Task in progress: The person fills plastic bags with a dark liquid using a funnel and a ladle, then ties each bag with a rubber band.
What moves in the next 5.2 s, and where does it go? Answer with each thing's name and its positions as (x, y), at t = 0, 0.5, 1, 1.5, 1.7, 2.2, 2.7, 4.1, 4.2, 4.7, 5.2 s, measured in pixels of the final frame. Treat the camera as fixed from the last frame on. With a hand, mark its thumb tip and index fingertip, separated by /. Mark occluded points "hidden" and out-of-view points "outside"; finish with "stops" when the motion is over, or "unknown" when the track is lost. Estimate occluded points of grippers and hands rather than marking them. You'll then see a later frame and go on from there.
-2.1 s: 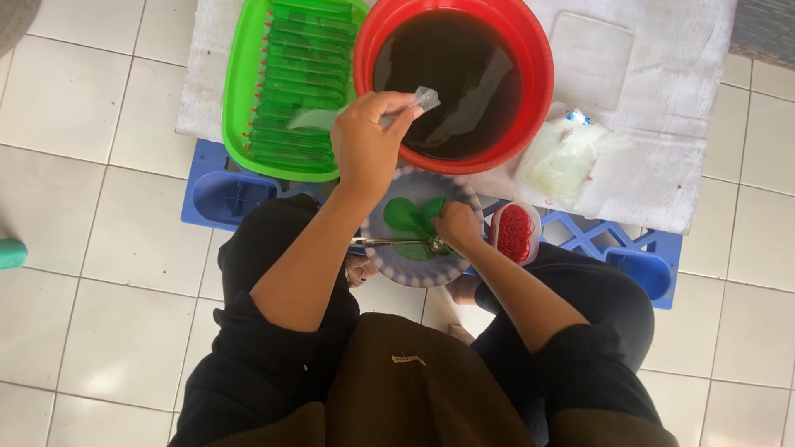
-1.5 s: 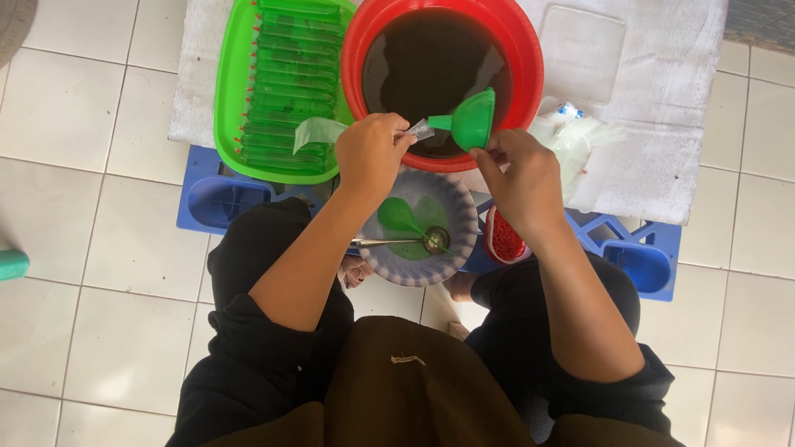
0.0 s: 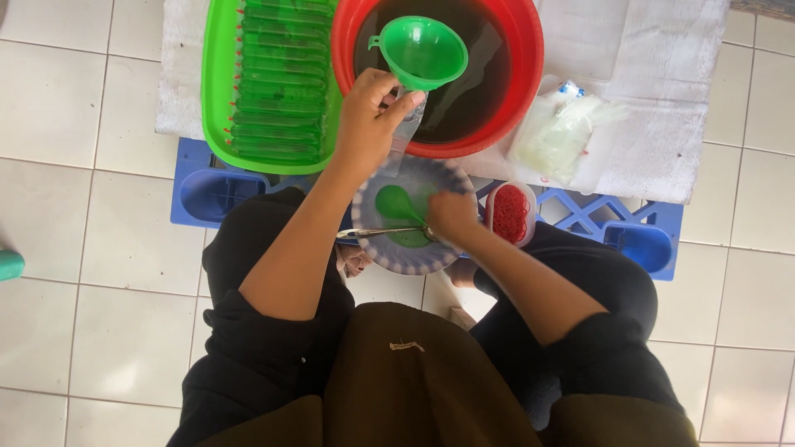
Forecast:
green plastic funnel: (422, 53) (399, 29) (406, 16) (400, 14) (402, 17) (402, 15) (412, 18) (417, 23) (422, 25) (422, 30) (422, 62)
green plastic ladle: (400, 206) (399, 208) (424, 175) (416, 118) (419, 118) (427, 117) (436, 117) (443, 101) (442, 100) (452, 99) (437, 117)
clear narrow plastic bag: (407, 122) (393, 111) (398, 80) (375, 72) (376, 70) (375, 66) (382, 72) (389, 73) (392, 75) (399, 84) (383, 92)
left hand: (419, 96)/(422, 83) (401, 75)/(402, 69) (402, 63)/(402, 66) (396, 59)/(397, 65) (395, 60)/(396, 49) (390, 57)/(397, 57) (400, 59)/(407, 58) (409, 62)/(409, 52) (416, 63)/(412, 56) (416, 70)/(413, 63) (404, 79)/(408, 78)
right hand: (441, 210)/(440, 222) (435, 224)/(432, 223) (474, 188)/(461, 183) (439, 131)/(437, 132) (430, 97)/(429, 103) (498, 60)/(494, 77) (452, 125)/(458, 133) (471, 125)/(476, 122) (470, 123)/(474, 120) (480, 128)/(485, 124) (469, 140)/(467, 143)

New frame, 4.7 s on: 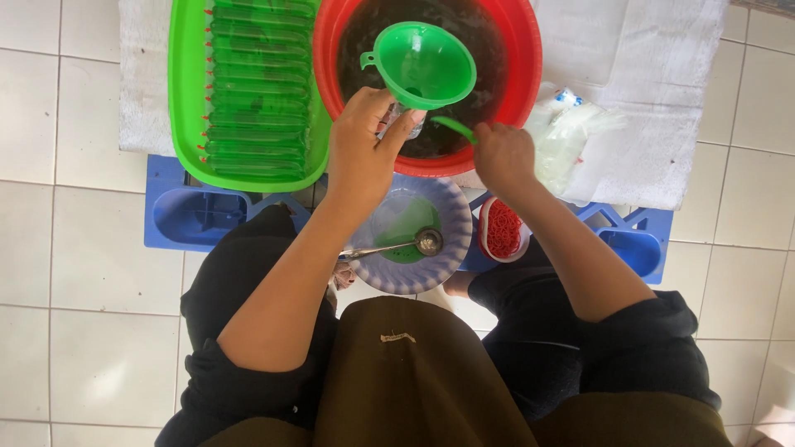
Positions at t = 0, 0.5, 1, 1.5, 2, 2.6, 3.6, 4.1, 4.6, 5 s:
green plastic funnel: (425, 66) (427, 106) (391, 104) (413, 117) (436, 154) (429, 176) (461, 184) (430, 100) (372, 75) (354, 89)
green plastic ladle: (453, 125) (436, 142) (426, 166) (426, 166) (426, 166) (426, 166) (426, 166) (426, 166) (426, 166) outside
clear narrow plastic bag: (400, 123) (384, 138) (357, 151) (370, 165) hidden hidden (410, 222) (426, 176) hidden hidden
reddish-brown cloth rag: (343, 276) (343, 276) (343, 276) (343, 276) (357, 284) (346, 307) (790, 363) (648, 321) (648, 321) hidden
left hand: (418, 109)/(414, 99) (407, 127)/(411, 120) (376, 140)/(382, 127) (396, 154)/(399, 133) (423, 175)/(432, 152) (407, 201)/(406, 192) (440, 215)/(445, 206) (429, 139)/(428, 127) (375, 119)/(374, 105) (329, 129)/(329, 125)
right hand: (479, 144)/(483, 139) (466, 154)/(464, 156) (423, 187)/(416, 189) (344, 309)/(342, 291) (343, 288)/(343, 276) (369, 307)/(372, 303) outside (473, 154)/(477, 130) (406, 75)/(408, 80) (426, 25)/(428, 18)

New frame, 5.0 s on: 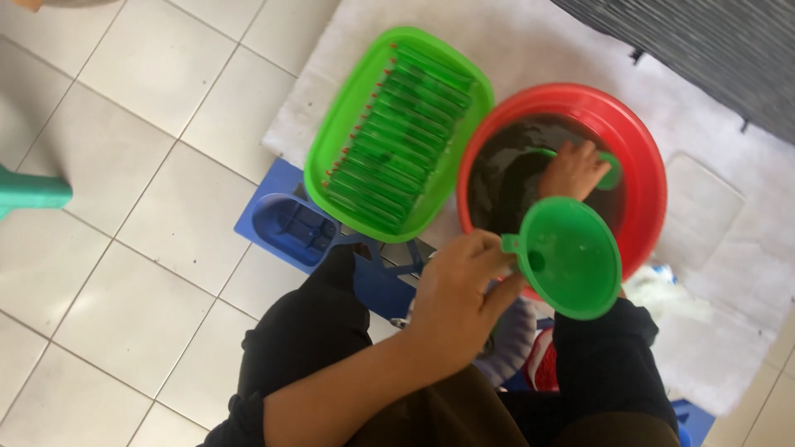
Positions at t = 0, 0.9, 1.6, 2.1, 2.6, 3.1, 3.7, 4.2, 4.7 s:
green plastic funnel: (569, 257) (469, 242) (536, 247) (558, 226) (566, 238) (578, 256) (610, 240) (586, 238) (556, 224)
green plastic ladle: (602, 169) (532, 189) (607, 235) (600, 305) (735, 379) (643, 361) (702, 380) (555, 388) (574, 399)
clear narrow plastic bag: hidden hidden hidden hidden (526, 300) (520, 286) (561, 269) (542, 274) (523, 265)
left hand: (527, 276)/(525, 269) (435, 262)/(433, 262) (516, 275)/(527, 250) (544, 258)/(538, 247) (555, 277)/(541, 274) (546, 288)/(541, 273) (587, 271)/(587, 255) (565, 271)/(557, 259) (541, 262)/(534, 251)
right hand: (565, 158)/(567, 152) (580, 239)/(589, 221) (557, 248)/(563, 243) (524, 252)/(529, 256) (599, 253)/(603, 258) (597, 286)/(597, 281) (614, 301)/(617, 304) (519, 365)/(529, 367) (526, 369)/(525, 371)

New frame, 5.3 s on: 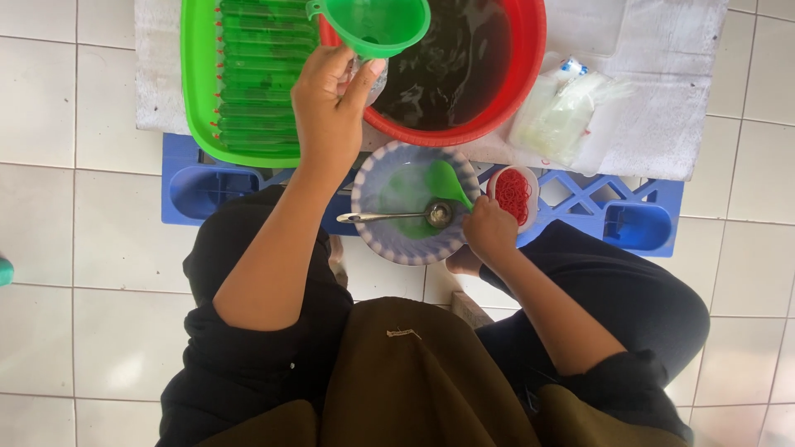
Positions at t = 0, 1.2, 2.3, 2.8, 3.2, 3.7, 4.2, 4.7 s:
green plastic funnel: (375, 21) outside outside outside (425, 5) (421, 6) outside outside
green plastic ladle: (448, 185) (469, 58) (416, 94) (477, 8) outside outside outside (435, 97)
clear narrow plastic bag: (369, 84) hidden (353, 32) (360, 33) (394, 53) (396, 54) (399, 54) (388, 45)
left hand: (377, 62)/(378, 60) (405, 36)/(405, 27) (374, 9)/(373, 8) (377, 22)/(361, 6) (412, 47)/(403, 26) (411, 41)/(410, 37) (393, 16)/(398, 10) (387, 7)/(389, 17)
right hand: (472, 215)/(481, 217) (489, 69)/(488, 69) (450, 95)/(452, 104) (529, 23)/(526, 34) outside/(563, 10) (533, 3)/(530, 1) outside (461, 104)/(464, 108)

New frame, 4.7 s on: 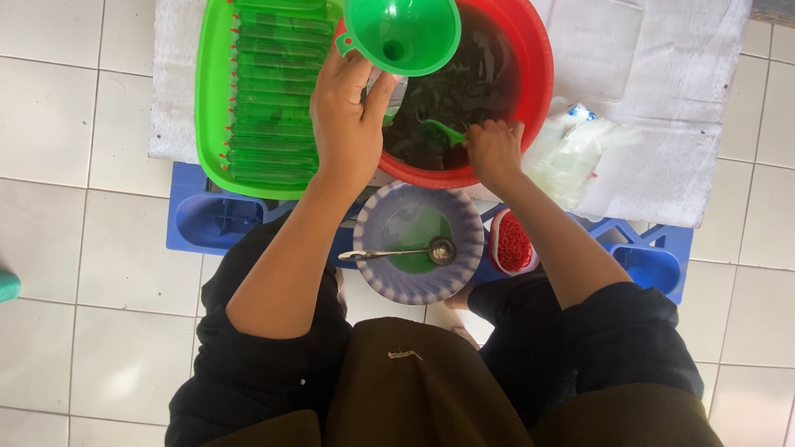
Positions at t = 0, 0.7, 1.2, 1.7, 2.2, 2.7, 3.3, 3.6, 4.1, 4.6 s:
green plastic funnel: (402, 32) (386, 24) (428, 43) (443, 60) (443, 58) (431, 52) (422, 38) (416, 35) (397, 27) (411, 31)
green plastic ladle: (442, 132) (423, 111) (503, 22) (504, 28) (491, 40) (483, 44) (461, 105) (430, 142) (417, 122) (479, 61)
clear narrow plastic bag: (393, 102) (372, 95) (413, 109) (427, 117) (424, 115) (420, 112) (410, 111) (403, 109) (384, 99) (401, 112)
left hand: (393, 67)/(395, 74) (373, 64)/(364, 84) (416, 86)/(413, 86) (433, 95)/(435, 92) (432, 88)/(429, 92) (426, 76)/(424, 80) (417, 77)/(416, 67) (410, 73)/(411, 64) (389, 65)/(393, 55) (403, 72)/(406, 52)
right hand: (468, 140)/(471, 143) (462, 122)/(456, 125) (563, 46)/(552, 53) (577, 49)/(566, 53) (553, 65)/(555, 62) (542, 65)/(541, 65) (484, 116)/(491, 115) (458, 140)/(458, 149) (457, 127)/(453, 131) (527, 71)/(520, 72)

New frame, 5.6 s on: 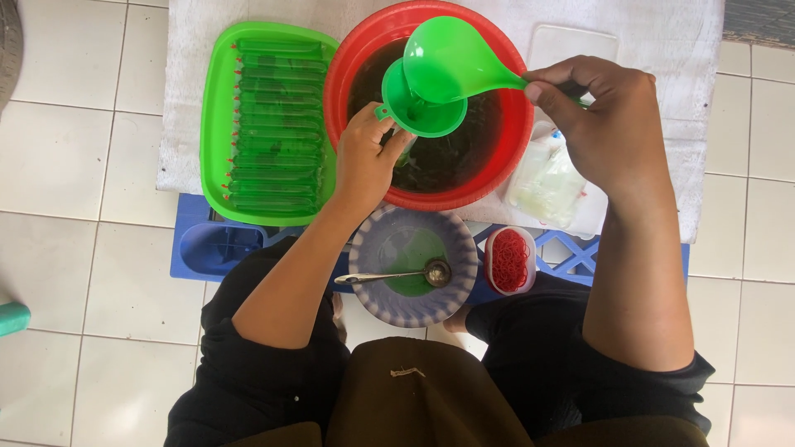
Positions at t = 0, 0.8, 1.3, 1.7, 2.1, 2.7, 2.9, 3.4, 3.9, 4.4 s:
green plastic funnel: (422, 102) (409, 81) (387, 69) (378, 66) (350, 52) (404, 78) (412, 83) stops
green plastic ladle: (462, 66) (505, 22) (427, 155) (404, 172) (411, 136) (477, 57) (492, 44) (471, 57) stops
clear narrow plastic bag: (404, 153) (395, 142) (375, 135) (363, 131) (349, 125) (388, 139) (397, 146) stops
left hand: (414, 127)/(416, 123) (401, 117)/(399, 120) (381, 107)/(382, 108) (367, 103)/(366, 99) (344, 92)/(341, 115) (389, 114)/(385, 118) (401, 118)/(400, 123) (408, 118)/(409, 120) stops
right hand: (531, 87)/(527, 83) (546, 51)/(536, 42) (451, 162)/(452, 158) (435, 173)/(434, 177) (451, 145)/(444, 145) (535, 77)/(527, 80) (557, 67)/(546, 73) (546, 77)/(534, 79) stops

